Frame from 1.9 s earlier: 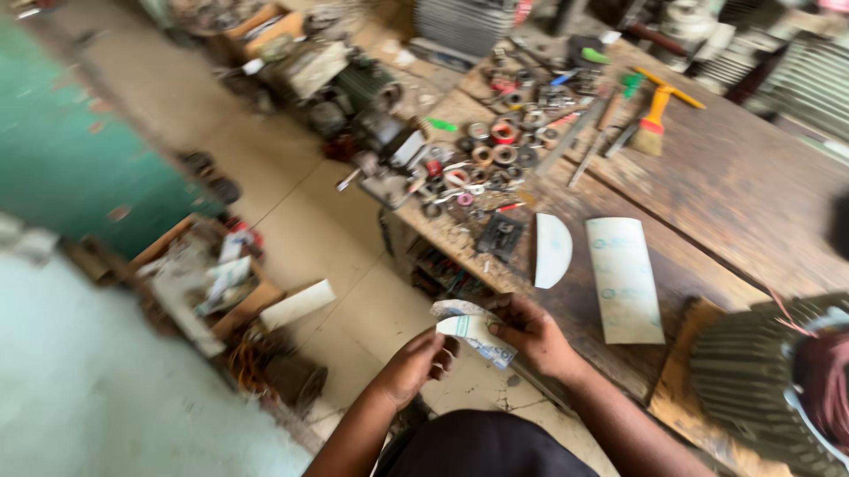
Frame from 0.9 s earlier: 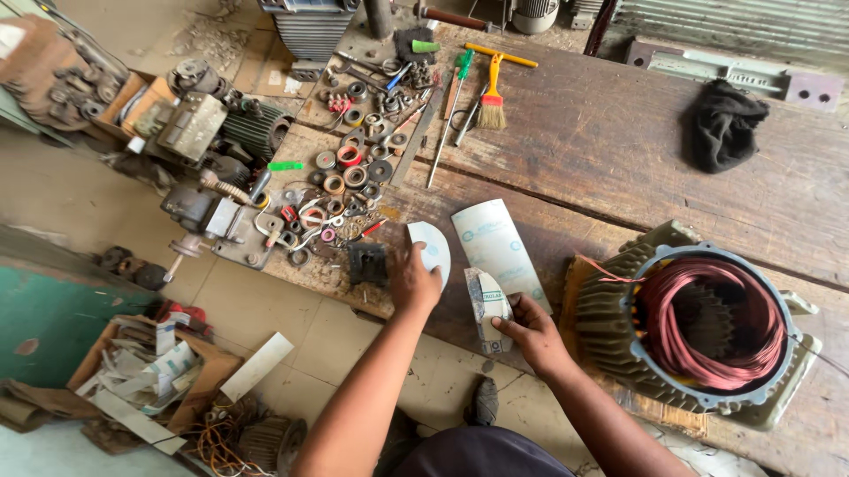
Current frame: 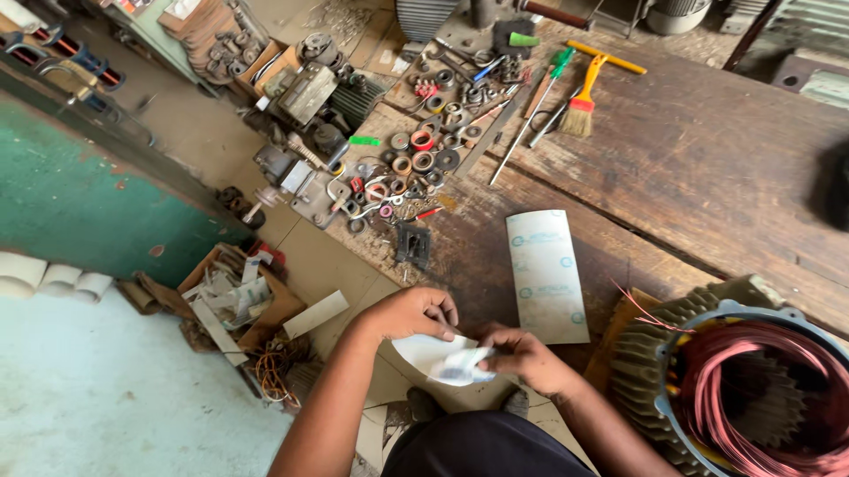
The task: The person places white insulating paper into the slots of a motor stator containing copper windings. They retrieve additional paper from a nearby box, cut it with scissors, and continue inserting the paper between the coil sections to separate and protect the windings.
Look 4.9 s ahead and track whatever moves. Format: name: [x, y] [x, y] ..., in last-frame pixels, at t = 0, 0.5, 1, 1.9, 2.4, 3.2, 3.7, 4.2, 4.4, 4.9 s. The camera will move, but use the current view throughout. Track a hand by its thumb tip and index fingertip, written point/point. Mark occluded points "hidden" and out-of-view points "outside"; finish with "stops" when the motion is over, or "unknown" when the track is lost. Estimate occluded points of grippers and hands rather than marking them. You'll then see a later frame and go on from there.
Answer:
worn printed paper scrap: [464, 363] [434, 332] [342, 363] [256, 288] [202, 285] stops
half-moon white paper piece: [427, 354] [395, 314] [317, 346] [237, 284] [203, 279] [203, 279] [203, 279] [203, 279] hidden hidden
plain white rectangular paper strip: [316, 314] [316, 314] [316, 314] [316, 314] [316, 314] [316, 314] [311, 320] [282, 292] [233, 278] [222, 285]
left hand: [453, 333]/[457, 320] [403, 324]/[414, 320] [300, 347]/[309, 338] [52, 422]/[38, 430] unknown
right hand: [478, 360]/[477, 355] [431, 326]/[432, 325] [299, 355]/[284, 351] [193, 280]/[198, 273] [170, 275]/[184, 264] [248, 298]/[262, 291] [284, 318]/[289, 305] [260, 284]/[258, 280] [218, 269]/[215, 266] [228, 281]/[215, 284]

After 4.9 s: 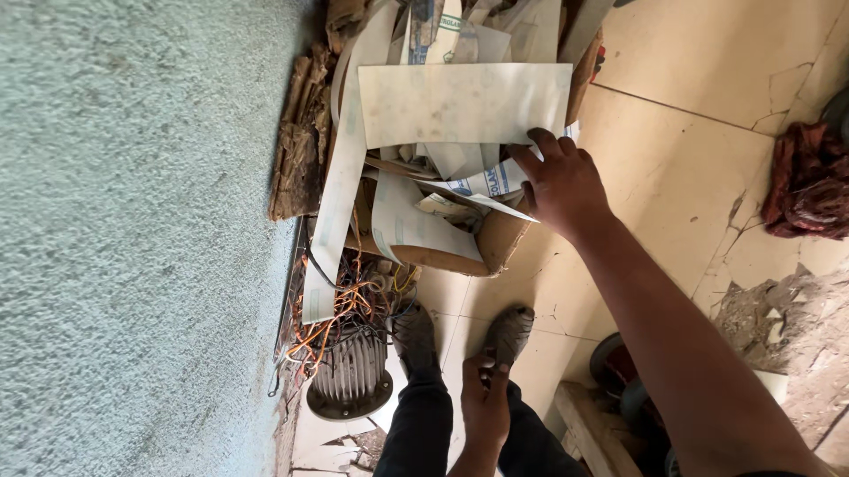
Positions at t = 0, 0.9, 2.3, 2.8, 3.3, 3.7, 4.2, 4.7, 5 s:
long blue-printed insulating paper strip: [504, 176] [810, 351] outside outside outside outside outside outside outside
left hand: [514, 328]/[498, 322] outside outside unknown
right hand: [501, 163]/[478, 118] outside outside outside outside outside outside outside outside

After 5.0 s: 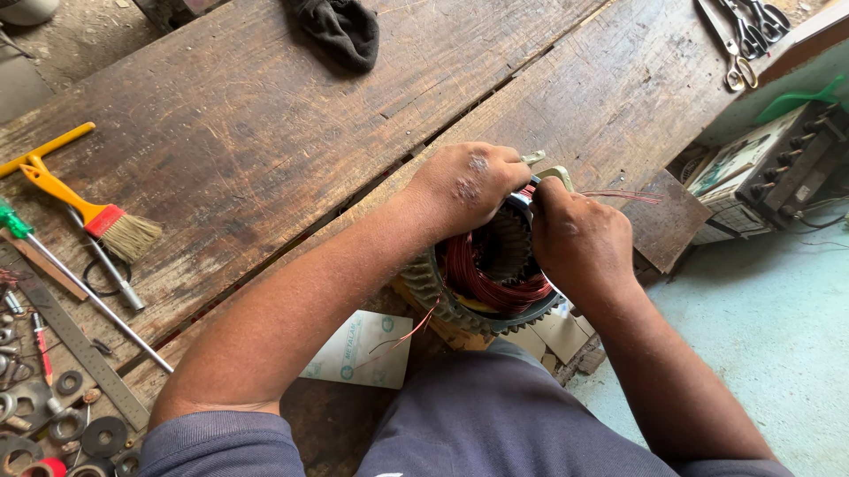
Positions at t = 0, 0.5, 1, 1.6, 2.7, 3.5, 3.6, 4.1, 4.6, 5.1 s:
long blue-printed insulating paper strip: [533, 219] [514, 206] [543, 252] [561, 261] [540, 285] [530, 285] [530, 285] [518, 283] [508, 282] [503, 278]
left hand: [499, 184]/[510, 182] [490, 188]/[495, 188] [489, 185]/[491, 185] [472, 196]/[472, 183] [461, 194]/[462, 183] [449, 205]/[443, 197] [449, 208]/[442, 199] [443, 221]/[432, 212] [433, 211]/[428, 200] [435, 208]/[425, 202]
right hand: [537, 205]/[549, 205] [525, 216]/[530, 210] [528, 199]/[537, 195] [507, 190]/[517, 185] [525, 194]/[537, 198] [517, 200]/[520, 191] [516, 201]/[520, 194] [507, 207]/[501, 197] [491, 206]/[493, 195] [489, 204]/[490, 194]

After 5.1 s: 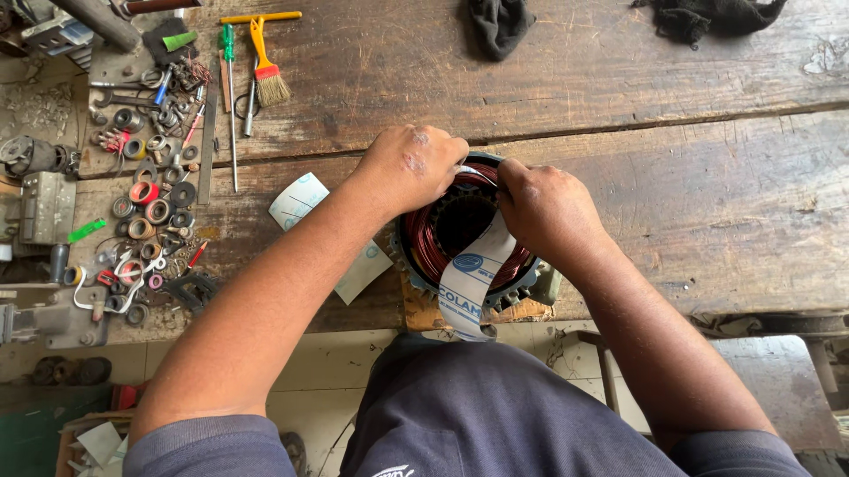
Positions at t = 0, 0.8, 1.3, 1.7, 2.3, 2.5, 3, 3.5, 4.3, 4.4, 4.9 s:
long blue-printed insulating paper strip: [475, 265] [470, 258] [469, 261] [475, 259] [482, 264] [486, 268] [502, 286] [523, 305] [524, 301] [523, 297] [497, 277]
left hand: [451, 165]/[450, 158] [442, 165]/[444, 156] [443, 163]/[441, 159] [402, 182]/[399, 151] [367, 294]/[365, 280] [371, 272]/[370, 260] [399, 178]/[404, 170] [439, 213]/[452, 205] [424, 221]/[444, 209] [422, 224]/[440, 211] [415, 218]/[431, 213]
right hand: [502, 192]/[510, 185] [496, 186]/[501, 175] [493, 179]/[502, 174] [511, 177]/[518, 166] [512, 195]/[517, 180] [510, 199]/[517, 186] [532, 216]/[539, 199] [557, 234]/[561, 219] [552, 227]/[558, 212] [550, 225]/[556, 209] [522, 207]/[526, 195]

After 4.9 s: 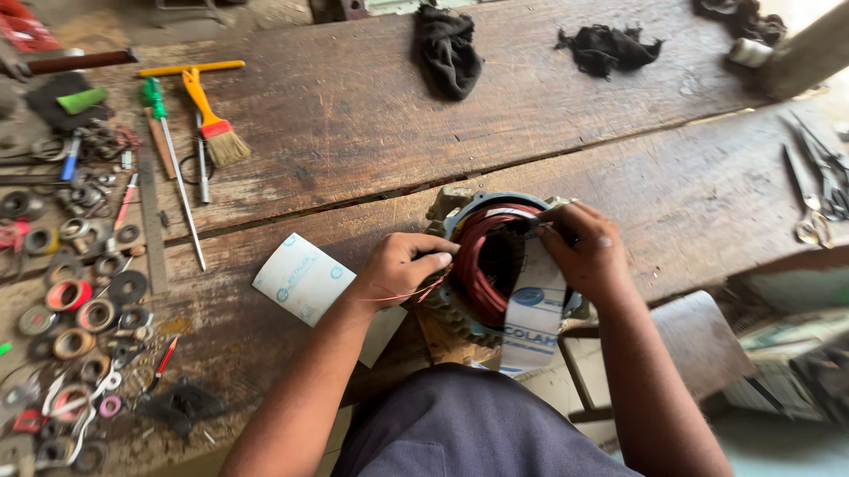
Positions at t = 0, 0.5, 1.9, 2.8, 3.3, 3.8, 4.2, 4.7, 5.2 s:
long blue-printed insulating paper strip: [535, 299] [513, 296] [505, 292] [500, 295] [504, 295] [523, 302] [545, 311] [554, 318] [536, 312]
left hand: [445, 260]/[455, 252] [418, 262]/[433, 248] [469, 262]/[456, 241] [448, 281]/[433, 262] [455, 285]/[441, 262] [466, 303]/[456, 270] [464, 360]/[472, 283] [464, 370]/[487, 293] [465, 372]/[489, 299]
right hand: [544, 232]/[544, 221] [522, 230]/[525, 220] [522, 249]/[519, 218] [520, 250]/[515, 220] [525, 251]/[519, 223] [538, 250]/[536, 229] [555, 249]/[556, 233] [565, 257]/[569, 243] [536, 239]/[534, 223]

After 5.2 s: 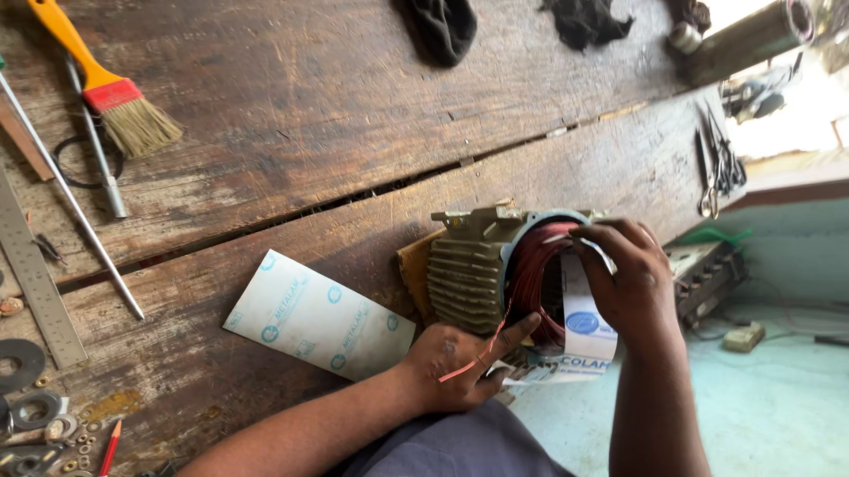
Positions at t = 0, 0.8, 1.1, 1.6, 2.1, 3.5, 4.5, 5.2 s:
long blue-printed insulating paper strip: [586, 322] [570, 313] [552, 311] [516, 308] [497, 304] [483, 301] [533, 303] [502, 302]
left hand: [504, 381]/[534, 311] [490, 361]/[509, 298] [499, 345]/[497, 299] [503, 289]/[478, 254] [464, 274]/[440, 239] [449, 259]/[425, 240] [425, 232]/[396, 217] [450, 253]/[427, 246]
right hand: [580, 246]/[578, 229] [573, 238]/[567, 224] [559, 235]/[553, 223] [526, 229]/[519, 214] [503, 217]/[495, 205] [492, 211]/[482, 202] [515, 237]/[510, 236] [477, 231]/[458, 222]

